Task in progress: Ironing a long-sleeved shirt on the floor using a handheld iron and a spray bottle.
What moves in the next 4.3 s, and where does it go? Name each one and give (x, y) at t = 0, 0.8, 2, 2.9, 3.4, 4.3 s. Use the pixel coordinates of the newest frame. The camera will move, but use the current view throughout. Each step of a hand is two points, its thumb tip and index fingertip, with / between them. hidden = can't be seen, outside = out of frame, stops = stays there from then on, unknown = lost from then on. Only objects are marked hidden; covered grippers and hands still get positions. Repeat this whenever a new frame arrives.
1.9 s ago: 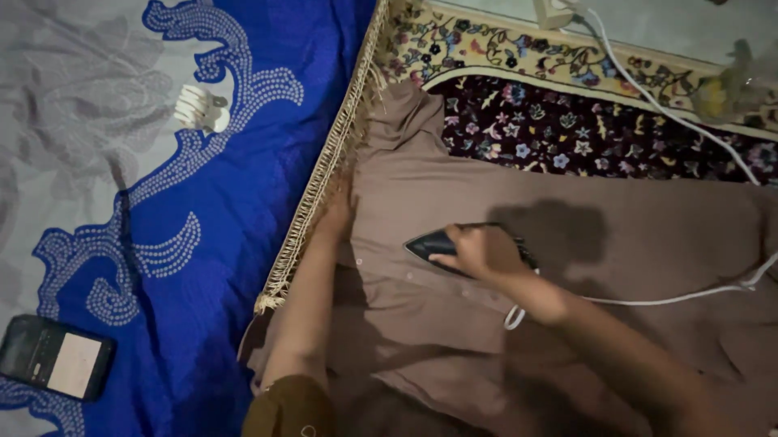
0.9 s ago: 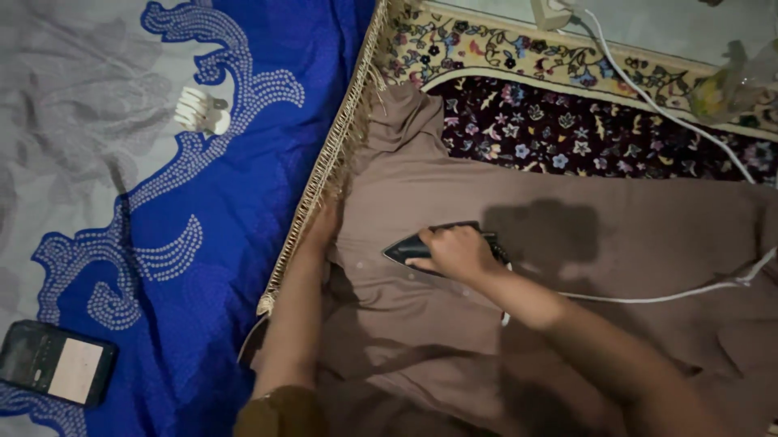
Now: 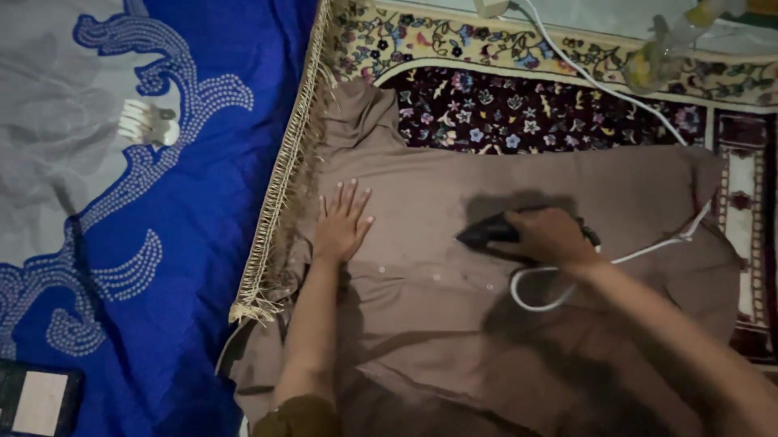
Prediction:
black corded clothes iron: (523, 237) (475, 240) (508, 254) (554, 237) (499, 236) (543, 196)
brown long-sleeved button shirt: (486, 291) (486, 291) (486, 291) (486, 291) (486, 291) (500, 280)
left hand: (372, 220)/(368, 190) (367, 289)/(371, 226) (406, 215)/(400, 179) (372, 196)/(359, 168) (394, 194)/(390, 167) (459, 154)/(446, 146)
right hand: (488, 248)/(505, 223) (448, 261)/(457, 230) (490, 289)/(491, 258) (522, 236)/(544, 213) (466, 229)/(492, 215) (519, 169)/(548, 167)

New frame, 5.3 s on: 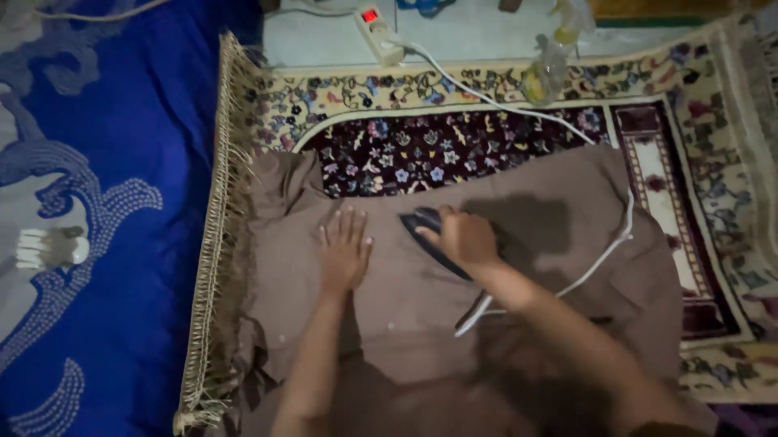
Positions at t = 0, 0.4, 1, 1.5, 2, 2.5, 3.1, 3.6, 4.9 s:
black corded clothes iron: (447, 243) (454, 275) (501, 274) (499, 240) (560, 245) (513, 213) (556, 269) (529, 292) (582, 269)
brown long-sleeved button shirt: (447, 323) (447, 323) (447, 323) (447, 323) (444, 319) (441, 325) (453, 330) (447, 340) (452, 340)
left hand: (369, 240)/(361, 213) (343, 247)/(338, 222) (396, 239)/(390, 210) (416, 241)/(403, 215) (410, 204)/(402, 200) (395, 203)/(392, 201) (395, 252)/(386, 237) (400, 347)/(408, 332) (438, 288)/(431, 255)
right hand: (420, 231)/(447, 220) (424, 270)/(449, 253) (471, 271)/(497, 252) (469, 223)/(496, 216) (535, 227)/(563, 220) (491, 191)/(520, 184) (525, 283)/(539, 257) (504, 311)/(509, 277) (550, 279)/(556, 249)

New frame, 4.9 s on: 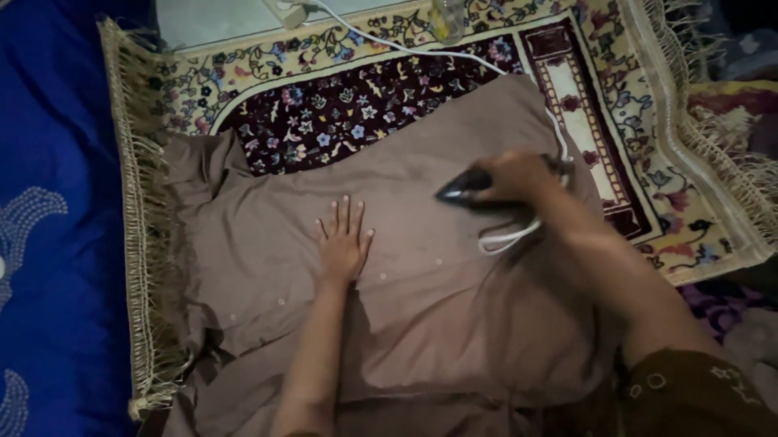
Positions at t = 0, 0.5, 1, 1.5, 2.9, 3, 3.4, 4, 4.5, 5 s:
black corded clothes iron: (498, 187) (474, 220) (525, 190) (527, 174) (476, 145) (465, 143) (484, 128) (516, 96) (549, 101) (567, 113)
brown long-sleeved button shirt: (387, 277) (387, 277) (391, 272) (390, 269) (383, 263) (386, 263) (384, 253) stops
left hand: (372, 232)/(360, 202) (337, 220)/(322, 194) (346, 176)/(337, 159) (340, 160)/(328, 160) (353, 157)/(336, 160) (352, 157)/(336, 164) (373, 150)/(373, 125) (424, 157)/(414, 126) stops
right hand: (469, 201)/(474, 173) (452, 242)/(464, 213) (512, 214)/(513, 180) (495, 181)/(510, 162) (443, 135)/(470, 124) (433, 130)/(459, 118) (461, 104)/(487, 99) (499, 70)/(530, 72) (532, 74)/(568, 79) (552, 84)/(586, 90)

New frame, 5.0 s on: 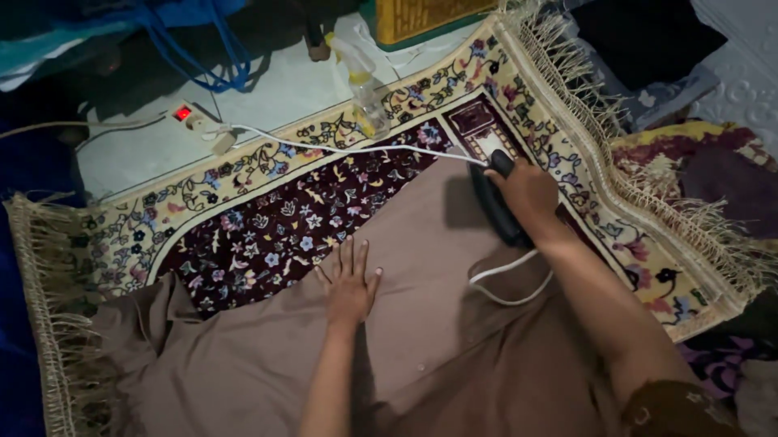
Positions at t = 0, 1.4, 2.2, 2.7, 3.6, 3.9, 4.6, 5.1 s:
black corded clothes iron: (507, 198) (446, 223) (471, 204) (482, 177) (412, 260) (391, 247) (360, 290) (468, 232)
brown long-sleeved button shirt: (367, 368) (367, 368) (367, 368) (367, 368) (361, 378) (359, 389) (367, 398) (368, 404)
left hand: (379, 271)/(363, 241) (385, 251)/(371, 219) (403, 246)/(384, 218) (403, 247)/(384, 217) (294, 291)/(284, 290) (288, 294)/(276, 296) (267, 317)/(254, 321) (273, 318)/(262, 314)
right hand: (485, 175)/(518, 175) (419, 203)/(445, 200) (450, 182)/(481, 180) (463, 152)/(494, 153) (378, 256)/(406, 239) (360, 236)/(388, 218) (324, 302)/(338, 266) (439, 221)/(466, 203)

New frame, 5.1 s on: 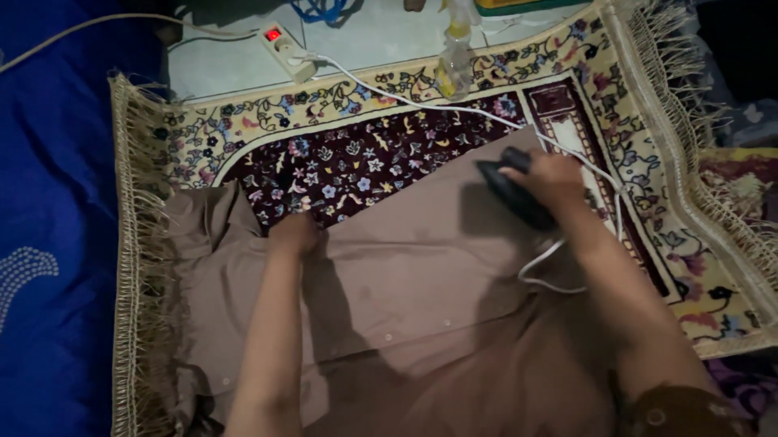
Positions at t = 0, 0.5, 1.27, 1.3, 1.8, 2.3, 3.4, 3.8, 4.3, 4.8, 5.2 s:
black corded clothes iron: (525, 191) (572, 200) (488, 253) (500, 251) (494, 252) (485, 266) (589, 266) (559, 291) (569, 292) (533, 271) (466, 286)
left hand: (323, 233)/(313, 228) (394, 201)/(393, 195) (330, 235)/(313, 223) (323, 237)/(308, 228) (276, 204)/(274, 193) (352, 278)/(341, 247) (424, 297)/(414, 264) (464, 293)/(458, 258) (463, 298)/(456, 261) (350, 297)/(340, 265) (333, 306)/(321, 277)
right hand: (500, 174)/(530, 162) (563, 205)/(590, 184) (461, 263)/(482, 238) (472, 258)/(494, 233) (470, 271)/(483, 242) (459, 284)/(469, 257) (572, 284)/(578, 252) (548, 324)/(555, 293) (556, 322)/(564, 291) (504, 284)/(515, 255) (439, 303)/(452, 274)

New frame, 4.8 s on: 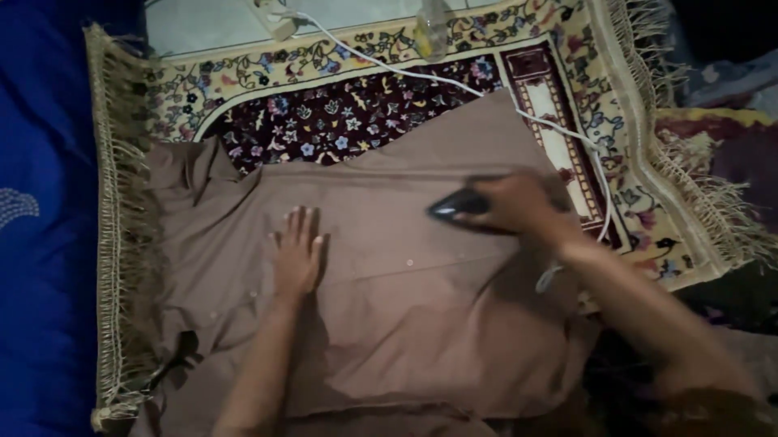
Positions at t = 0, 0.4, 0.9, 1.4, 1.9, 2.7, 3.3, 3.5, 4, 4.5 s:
black corded clothes iron: (489, 209) (428, 226) (416, 223) (387, 232) (392, 232) (348, 238) (459, 189) (526, 180) (536, 184) (443, 208)
left hand: (319, 238)/(310, 209) (305, 250)/(293, 222) (270, 254)/(258, 227) (268, 257)/(253, 231) (254, 258)/(239, 233) (256, 254)/(248, 229) (284, 190)/(272, 170) (361, 144)/(358, 136) (371, 128)/(370, 125) (368, 131)/(364, 130)
right hand: (461, 221)/(474, 196) (402, 241)/(416, 216) (388, 236)/(404, 213) (366, 252)/(373, 224) (380, 266)/(380, 233) (319, 258)/(333, 232) (444, 185)/(467, 167) (510, 172)/(537, 147) (524, 176)/(550, 161) (418, 213)/(441, 189)

